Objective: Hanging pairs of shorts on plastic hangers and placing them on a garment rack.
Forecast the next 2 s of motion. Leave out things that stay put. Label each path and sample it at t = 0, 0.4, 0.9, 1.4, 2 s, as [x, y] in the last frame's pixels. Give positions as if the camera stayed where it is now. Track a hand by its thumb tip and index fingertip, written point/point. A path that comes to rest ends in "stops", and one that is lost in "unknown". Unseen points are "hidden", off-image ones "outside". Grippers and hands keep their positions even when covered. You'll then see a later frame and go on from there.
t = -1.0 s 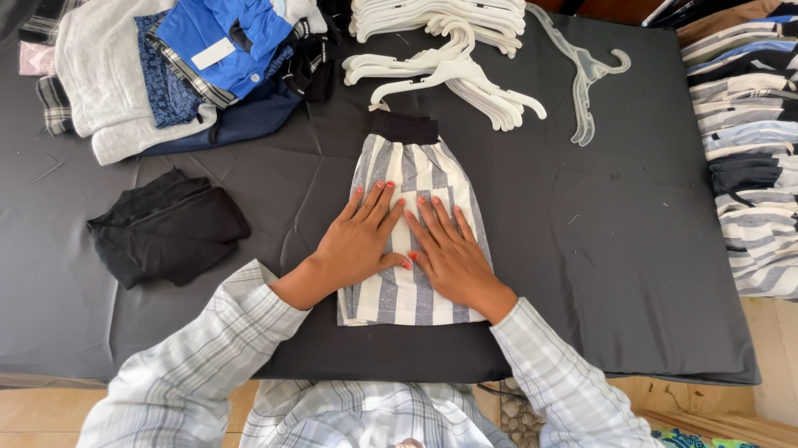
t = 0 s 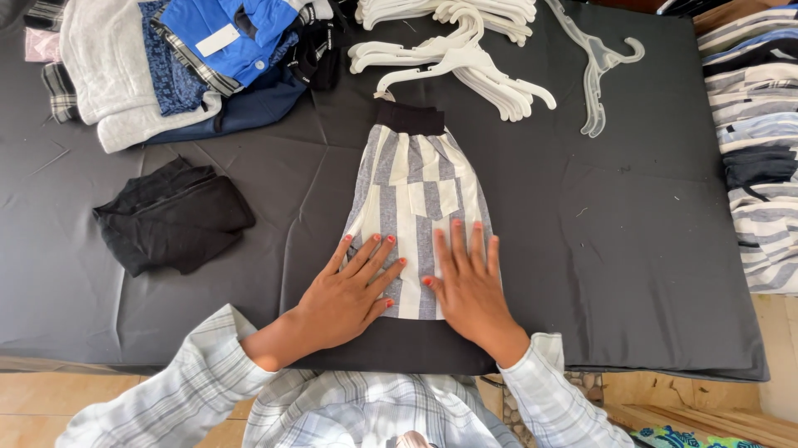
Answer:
left hand: [394, 301]/[405, 259] [412, 272]/[402, 209] [432, 212]/[432, 154] [429, 198]/[434, 157] [467, 192]/[495, 178]
right hand: [423, 278]/[438, 232] [426, 239]/[441, 192] [424, 184]/[439, 152] [420, 276]/[420, 235] [477, 280]/[507, 251]

